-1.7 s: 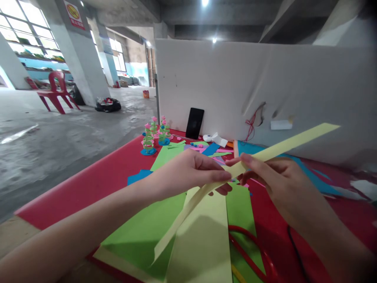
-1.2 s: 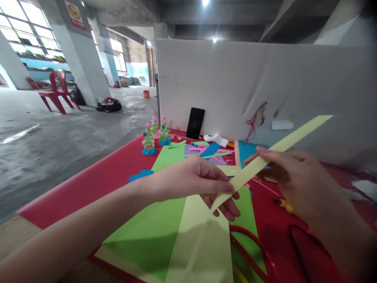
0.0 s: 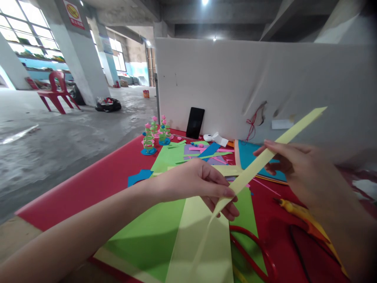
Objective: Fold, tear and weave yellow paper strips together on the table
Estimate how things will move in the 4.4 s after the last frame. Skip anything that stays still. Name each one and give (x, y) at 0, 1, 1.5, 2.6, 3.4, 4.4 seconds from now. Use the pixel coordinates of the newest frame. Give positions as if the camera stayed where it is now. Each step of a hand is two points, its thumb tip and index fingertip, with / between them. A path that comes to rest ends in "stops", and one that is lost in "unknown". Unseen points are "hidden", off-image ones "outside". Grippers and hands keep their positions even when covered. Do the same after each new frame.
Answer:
long yellow paper strip: (250, 172) (269, 155) (246, 161) (214, 191) (200, 205) (180, 234)
left hand: (238, 196)/(241, 208) (223, 186)/(221, 196) (199, 188)/(190, 201) (193, 206)/(191, 216) (193, 204)/(207, 227) (196, 215)/(201, 231)
right hand: (266, 141)/(259, 149) (292, 131)/(287, 137) (267, 142)/(266, 148) (198, 191)/(181, 187) (204, 182)/(189, 179) (220, 166)/(205, 167)

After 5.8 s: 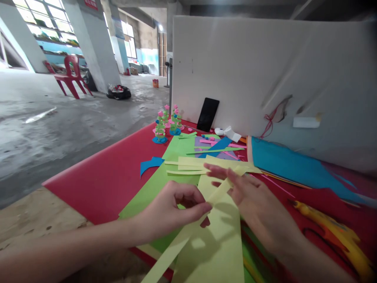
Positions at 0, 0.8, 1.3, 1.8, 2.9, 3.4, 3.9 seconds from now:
long yellow paper strip: (184, 237) (186, 241) (188, 241) (178, 239) (178, 244) (164, 243) (154, 244)
left hand: (213, 206)/(205, 218) (211, 201)/(214, 215) (208, 203)/(214, 215) (205, 190)/(216, 210) (208, 197)/(205, 206) (208, 199)/(203, 206) (208, 200)/(207, 210)
right hand: (229, 171)/(213, 167) (212, 191)/(210, 189) (214, 190)/(211, 193) (217, 184)/(215, 186) (203, 199)/(200, 191) (219, 180)/(220, 181) (219, 189)/(215, 186)

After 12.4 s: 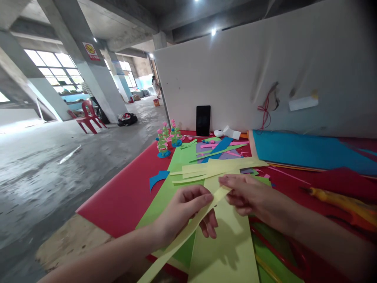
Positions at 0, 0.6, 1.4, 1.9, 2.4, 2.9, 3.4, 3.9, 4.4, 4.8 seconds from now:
long yellow paper strip: (183, 237) (192, 244) (196, 239) (192, 238) (210, 201) (207, 203) (207, 208) (212, 213) (212, 205) (208, 200)
left hand: (212, 194)/(211, 208) (215, 208)/(209, 214) (207, 205)/(206, 213) (209, 206)/(213, 223) (211, 202)/(217, 222) (210, 202)/(209, 229) (211, 210)/(214, 233) (217, 217)/(218, 229) (198, 191)/(193, 218) (196, 189)/(193, 212)
right hand: (220, 182)/(226, 190) (219, 180)/(236, 189) (237, 163)/(229, 158) (221, 203)/(215, 207) (216, 206)/(219, 223) (215, 210)/(216, 229) (213, 221)/(216, 238) (214, 220)/(217, 242) (223, 219)/(234, 237) (230, 219)/(236, 234)

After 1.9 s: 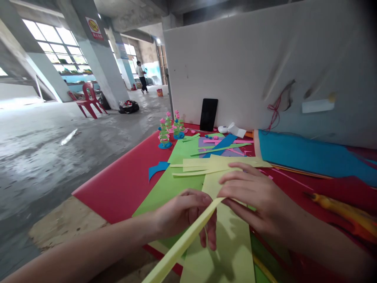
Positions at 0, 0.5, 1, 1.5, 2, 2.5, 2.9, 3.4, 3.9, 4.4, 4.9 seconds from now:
long yellow paper strip: (191, 233) (212, 197) (209, 199) (209, 204) (214, 209) (214, 201) (210, 196) (217, 202) (216, 200) (214, 198) (214, 170)
left hand: (211, 202)/(214, 220) (214, 198)/(217, 219) (212, 199)/(208, 225) (213, 206)/(213, 230) (219, 214)/(219, 226) (200, 186)/(193, 212) (198, 184)/(193, 207) (188, 174)/(183, 194) (170, 148)/(168, 155) (206, 183)/(205, 190) (181, 154)/(183, 157)
right hand: (225, 200)/(218, 203) (219, 203)/(220, 220) (217, 207)/(217, 226) (215, 218)/(216, 235) (216, 217)/(217, 240) (226, 217)/(236, 236) (233, 218)/(238, 234) (228, 220)/(239, 241) unknown

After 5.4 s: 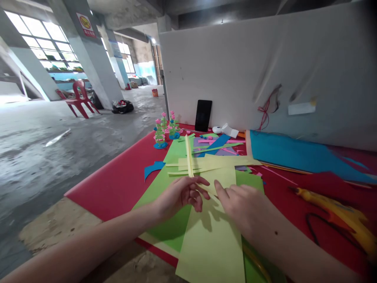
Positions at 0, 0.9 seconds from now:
long yellow paper strip: (193, 185) (201, 193)
left hand: (197, 177)/(209, 186) (201, 186)/(202, 200)
right hand: (235, 202)/(213, 185) (220, 199)/(226, 212)

